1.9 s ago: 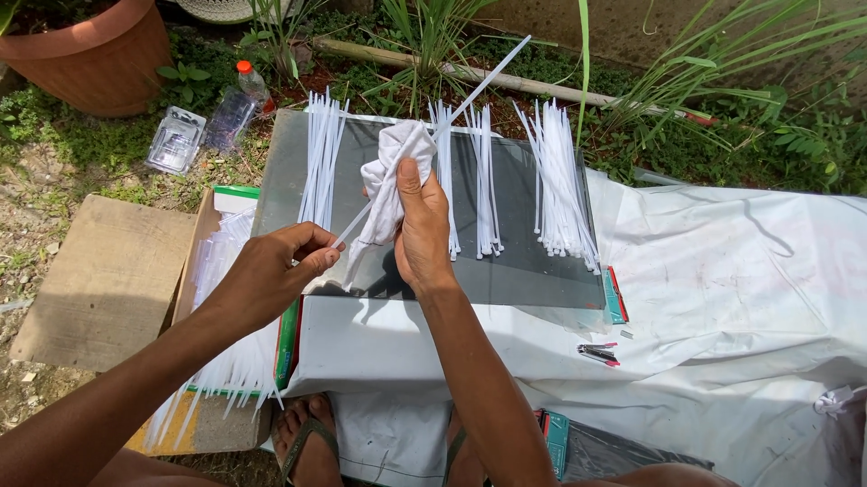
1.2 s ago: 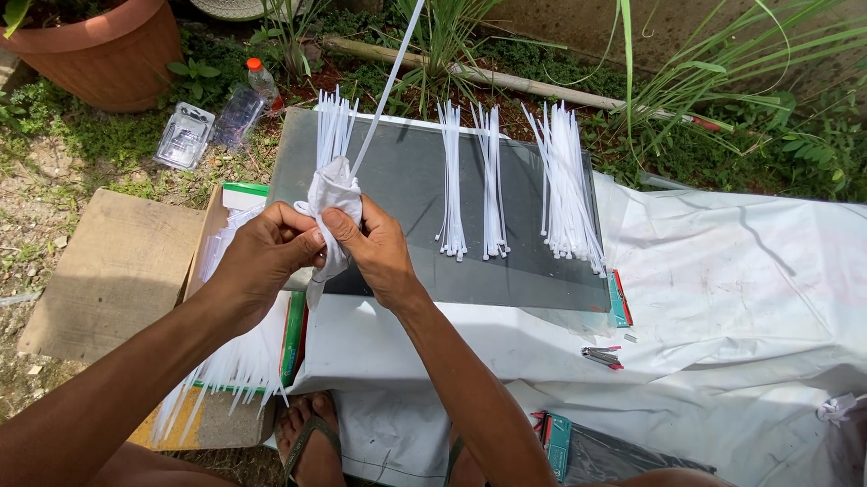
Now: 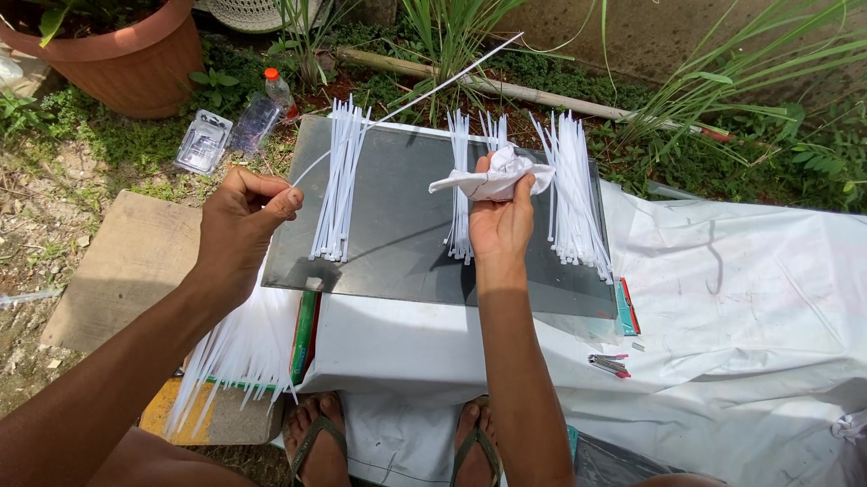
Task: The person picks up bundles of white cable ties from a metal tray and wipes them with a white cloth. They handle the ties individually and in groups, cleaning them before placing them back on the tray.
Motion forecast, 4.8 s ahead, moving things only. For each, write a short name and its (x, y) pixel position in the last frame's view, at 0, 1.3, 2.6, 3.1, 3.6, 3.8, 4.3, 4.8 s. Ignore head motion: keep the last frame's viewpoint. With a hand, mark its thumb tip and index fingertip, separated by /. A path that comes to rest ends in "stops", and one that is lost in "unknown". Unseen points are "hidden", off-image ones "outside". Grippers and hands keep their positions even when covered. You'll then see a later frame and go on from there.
white cloth: (499, 177) (371, 216) (489, 176) (364, 216) (513, 165) (527, 164) (394, 232) (372, 221)
white cable tie: (396, 111) (451, 125) (298, 50) (412, 159) (431, 200) (398, 178) (340, 165) (316, 198)
left hand: (300, 192)/(283, 195) (356, 232)/(350, 227) (237, 145)/(230, 148) (357, 232)/(356, 229) (326, 236)/(326, 240) (286, 228)/(285, 230) (279, 229)/(277, 234) (292, 256)/(291, 255)
right hand: (534, 171)/(510, 157) (367, 195)/(366, 201) (518, 161)/(495, 148) (371, 193)/(358, 191) (555, 136)/(511, 144) (558, 136)/(521, 134) (393, 225)/(417, 177) (366, 247)/(370, 215)

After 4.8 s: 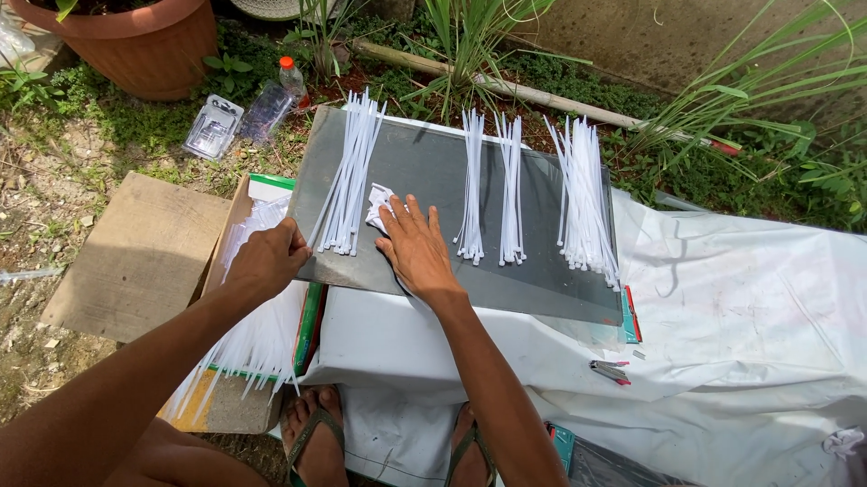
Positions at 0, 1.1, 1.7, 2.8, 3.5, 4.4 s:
white cloth: (383, 216) (392, 211) (392, 211) (392, 211) (392, 211) (411, 203)
white cable tie: hidden hidden hidden hidden (200, 357) (374, 286)
left hand: (302, 247)/(300, 246) (332, 254)/(335, 239) (293, 229)/(278, 229) (276, 328)/(272, 337) (221, 332)/(205, 347) (373, 293)/(378, 296)
right hand: (376, 242)/(382, 210) (353, 251)/(349, 241) (343, 258)/(351, 246) (398, 217)/(399, 217) (409, 222)/(416, 223) (423, 188)/(408, 179)

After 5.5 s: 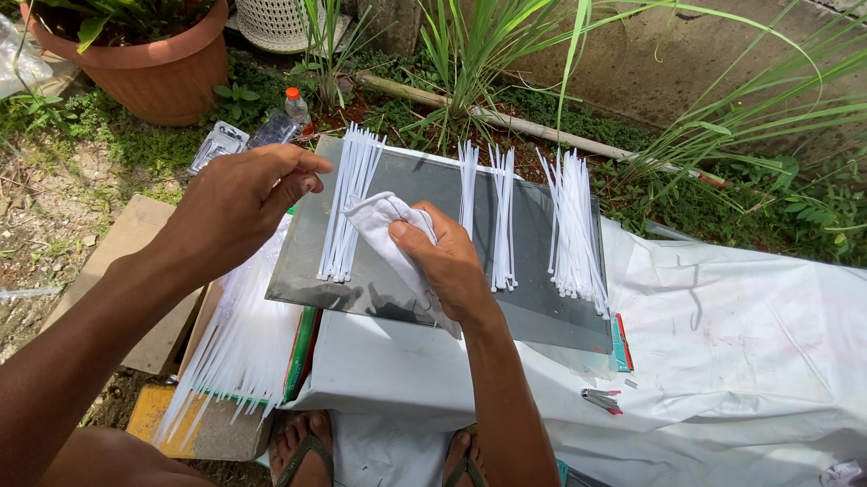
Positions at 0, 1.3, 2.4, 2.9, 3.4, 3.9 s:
white cloth: (394, 246) (402, 221) (383, 225) (518, 206) (350, 240) (434, 210)
white cable tie: (339, 206) (360, 208) (423, 185) (353, 175) (394, 123) (444, 203)
left hand: (311, 188)/(321, 188) (229, 188)/(225, 184) (367, 261)/(361, 261) (318, 224)/(317, 227) (349, 240)/(350, 244) (363, 285)/(366, 286)
right hand: (394, 226)/(393, 231) (422, 228)/(426, 228) (419, 188)/(404, 187) (552, 188)/(522, 168) (362, 219)/(355, 230) (469, 172)/(453, 174)

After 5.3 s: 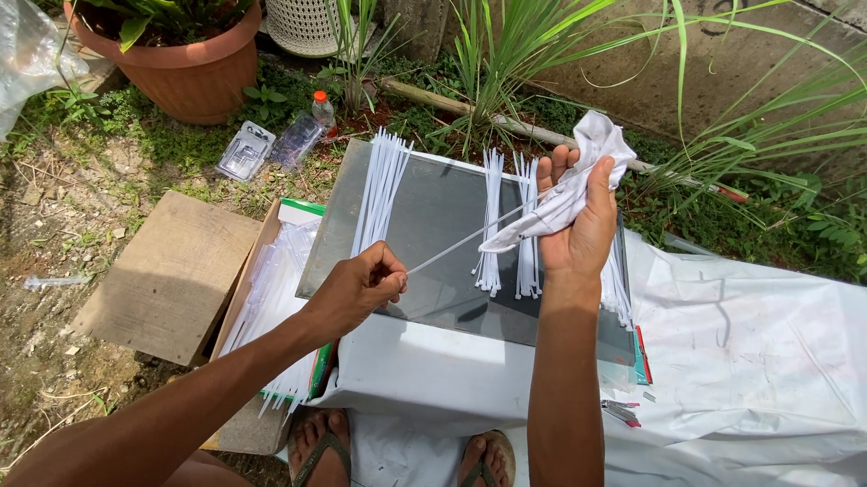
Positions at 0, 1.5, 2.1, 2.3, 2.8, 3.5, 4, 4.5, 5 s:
white cloth: (569, 189) (601, 208) (516, 218) (510, 222) (486, 227) (423, 238) (424, 240) (438, 250) (414, 283)
white cable tie: (499, 222) (394, 186) (397, 216) (392, 174) (371, 207) hidden hidden hidden hidden
white cable tie: hidden hidden hidden hidden hidden hidden (236, 331) (182, 257) (362, 164)
left hand: (402, 280)/(401, 279) (320, 237)/(313, 235) (342, 265)/(340, 265) (349, 249)/(345, 251) (344, 271)/(340, 269) (265, 338)/(262, 333) (242, 303)/(240, 303) (184, 247)/(176, 257) (386, 192)/(380, 198)
right hand: (608, 158)/(583, 153) (640, 186)/(618, 176) (545, 189)/(526, 186) (537, 191)/(521, 188) (497, 198)/(486, 199) (428, 263)/(430, 240) (430, 261)/(431, 242) (440, 226)/(443, 245) (395, 247)/(396, 255)

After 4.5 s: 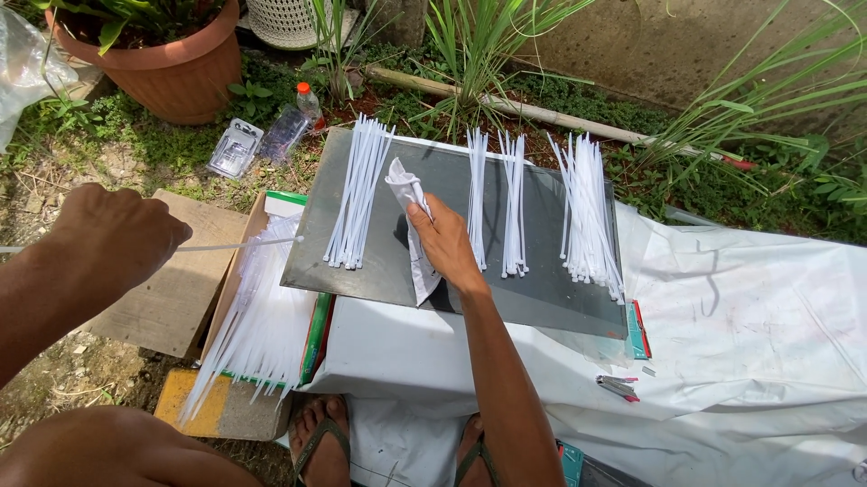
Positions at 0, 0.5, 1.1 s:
white cloth: (413, 230) (380, 261) (410, 207)
white cable tie: (160, 249) (319, 144) (468, 149)
left hand: (161, 239)/(154, 249) (347, 172)/(343, 178) (381, 233)/(386, 230)
right hand: (412, 206)/(418, 225) (357, 226)/(360, 234) (430, 178)/(418, 168)

